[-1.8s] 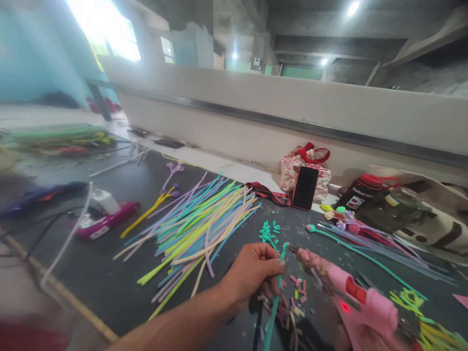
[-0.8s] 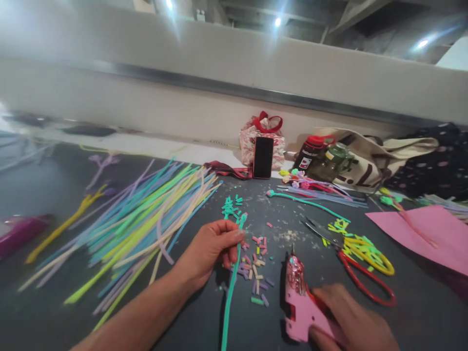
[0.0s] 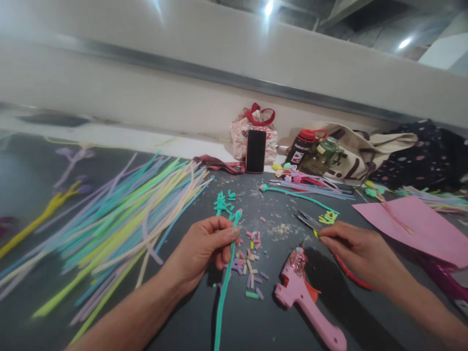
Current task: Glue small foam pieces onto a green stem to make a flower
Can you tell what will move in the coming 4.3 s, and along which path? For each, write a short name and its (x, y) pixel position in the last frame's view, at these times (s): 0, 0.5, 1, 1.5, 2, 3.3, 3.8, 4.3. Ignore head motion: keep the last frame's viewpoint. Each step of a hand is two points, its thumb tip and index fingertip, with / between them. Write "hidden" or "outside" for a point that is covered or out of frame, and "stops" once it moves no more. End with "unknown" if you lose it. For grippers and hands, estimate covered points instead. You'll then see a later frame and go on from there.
green pipe-cleaner stem: (224, 285) (226, 276) (237, 268) (231, 266) (230, 266) (207, 293) (208, 296) (209, 298)
small pink foam piece: hidden hidden hidden (239, 228) (240, 226) (260, 232) (257, 238) (256, 240)
left hand: (242, 228)/(235, 238) (241, 228)/(234, 238) (245, 229)/(240, 241) (239, 225)/(235, 237) (239, 222)/(237, 239) (252, 242)/(244, 251) (252, 245)/(248, 253) (252, 249)/(248, 254)
right hand: (324, 238)/(319, 241) (264, 216)/(263, 220) (260, 221)/(261, 227) (247, 229)/(248, 236) (239, 226)/(242, 228) (261, 228)/(267, 236) (260, 235)/(265, 241) (259, 235)/(264, 241)

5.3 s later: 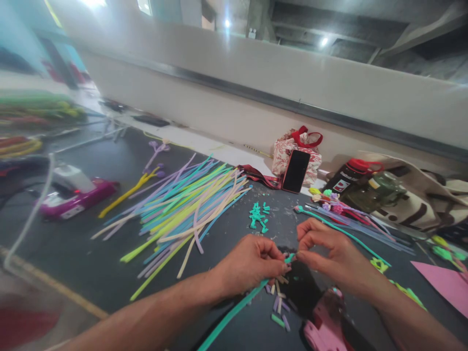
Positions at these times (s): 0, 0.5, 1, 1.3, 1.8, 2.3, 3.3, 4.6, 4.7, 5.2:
green pipe-cleaner stem: (245, 301) (243, 301) (235, 296) (232, 297) (229, 297) (230, 295) (231, 294) (231, 292) (231, 291) (234, 275)
small pink foam piece: (295, 257) (295, 258) (294, 253) (292, 252) (289, 251) (285, 248) (285, 244) (283, 240) (282, 239) (277, 228)
left hand: (290, 271)/(285, 273) (293, 269)/(285, 272) (289, 261)/(284, 266) (285, 262)/(286, 260) (287, 254)/(281, 258) (283, 252)/(279, 253) (284, 248)/(277, 250) (284, 244)/(280, 248) (283, 244)/(279, 248) (277, 233)/(267, 240)
right hand: (301, 255)/(306, 263) (301, 255)/(307, 265) (299, 251)/(305, 260) (297, 251)/(303, 259) (293, 249)/(298, 257) (290, 244)/(295, 254) (290, 241)/(294, 252) (288, 234)/(295, 246) (288, 234)/(295, 246) (304, 218)/(296, 223)

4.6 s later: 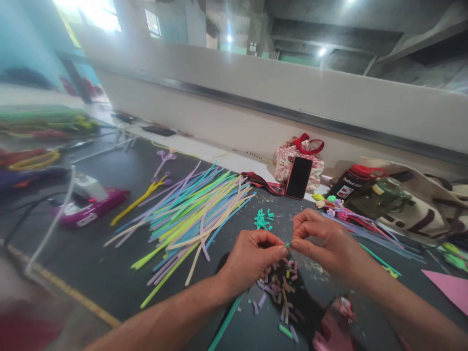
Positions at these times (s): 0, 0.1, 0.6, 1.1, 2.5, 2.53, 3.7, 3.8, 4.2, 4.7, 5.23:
green pipe-cleaner stem: (239, 299) (239, 299) (242, 282) (249, 282) (247, 278) (247, 277) (245, 276) (246, 276) (247, 276) (249, 282) (241, 296)
small pink foam piece: (289, 247) (287, 245) (282, 234) (283, 240) (279, 233) (279, 233) (288, 239) (287, 239) (276, 236) (283, 240) (303, 243)
left hand: (290, 251)/(285, 255) (288, 250)/(285, 254) (282, 240)/(272, 246) (285, 249)/(272, 251) (275, 240)/(270, 245) (275, 239)/(270, 245) (277, 232)/(269, 237) (276, 229)/(267, 235) (277, 235)/(266, 231) (280, 238)/(269, 235) (288, 249)/(277, 252)
right hand: (293, 241)/(301, 253) (293, 241)/(300, 252) (309, 224)/(300, 229) (296, 247)/(281, 233) (303, 239)/(294, 234) (303, 239)/(293, 234) (297, 241)/(295, 245) (296, 240)/(296, 247) (283, 236)/(284, 244) (286, 240)/(286, 248) (306, 243)/(306, 250)

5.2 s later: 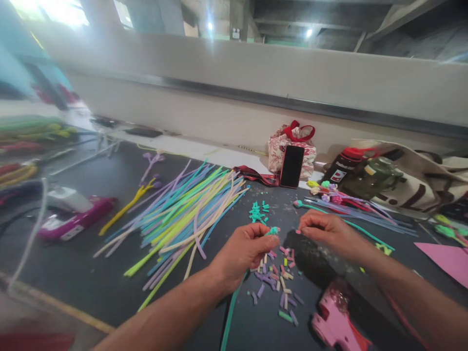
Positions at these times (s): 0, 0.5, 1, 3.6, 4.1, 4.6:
green pipe-cleaner stem: (236, 292) (244, 293) (248, 298) (259, 286) stops
pink hot glue gun: (336, 320) (336, 320) (336, 320) hidden hidden (348, 284)
left hand: (282, 240)/(272, 244) (285, 246)/(280, 248) (286, 244)/(279, 252) (283, 244)/(275, 245) stops
right hand: (301, 231)/(302, 238) (308, 243)/(306, 246) (312, 237)/(310, 240) unknown

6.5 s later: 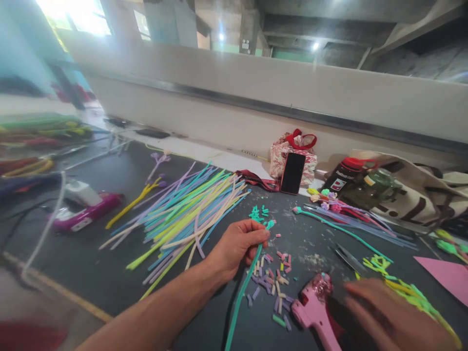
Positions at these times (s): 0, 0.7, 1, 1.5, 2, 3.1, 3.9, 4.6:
green pipe-cleaner stem: (245, 285) (246, 276) (252, 276) (251, 281) (222, 294) (223, 299) (223, 293) (233, 278)
small pink foam piece: hidden (279, 226) (287, 237) (290, 239) (283, 251) (281, 257) (281, 249) (280, 239)
left hand: (270, 233)/(264, 238) (270, 235)/(265, 242) (275, 239)/(268, 247) (280, 245)/(273, 251) (281, 257)/(275, 260) (278, 262)/(275, 264) (279, 256)/(275, 259) (276, 246)/(274, 255)

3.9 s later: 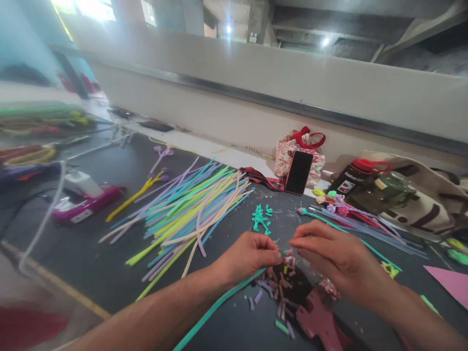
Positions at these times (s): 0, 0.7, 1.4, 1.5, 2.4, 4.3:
green pipe-cleaner stem: (225, 296) (236, 281) (235, 282) (236, 281) (244, 276) (252, 343)
small pink foam piece: (288, 253) (287, 242) (284, 242) (285, 241) (286, 237) (293, 234)
left hand: (286, 260)/(280, 263) (283, 250)/(279, 258) (283, 247)/(277, 255) (283, 246)/(277, 255) (282, 244)/(281, 256) (297, 258)/(292, 258)
right hand: (304, 251)/(288, 249) (297, 254)/(285, 242) (293, 253)/(282, 245) (295, 251)/(283, 237) (286, 244)/(279, 241) outside/(349, 330)

